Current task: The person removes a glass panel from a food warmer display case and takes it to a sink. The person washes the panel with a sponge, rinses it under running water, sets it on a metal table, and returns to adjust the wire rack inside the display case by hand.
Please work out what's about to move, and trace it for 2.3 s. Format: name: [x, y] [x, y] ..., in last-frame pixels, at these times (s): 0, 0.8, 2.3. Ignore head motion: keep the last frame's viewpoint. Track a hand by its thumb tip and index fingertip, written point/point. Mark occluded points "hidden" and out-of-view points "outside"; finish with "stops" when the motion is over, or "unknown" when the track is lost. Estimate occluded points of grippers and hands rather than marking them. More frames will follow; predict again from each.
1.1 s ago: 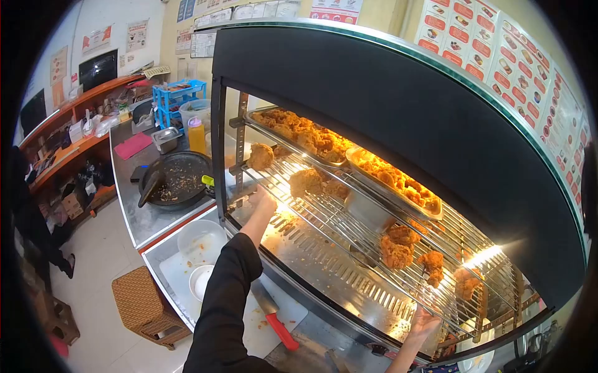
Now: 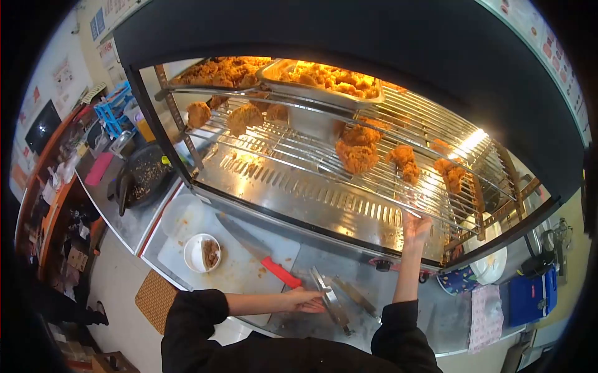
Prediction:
metal wire rack: [329, 171] [354, 168] [337, 193]
left hand: [322, 290]/[322, 297] [266, 145]/[275, 140] [243, 166]/[248, 162]
right hand: [426, 204]/[424, 194] [413, 221]/[411, 208] [399, 267]/[414, 242]

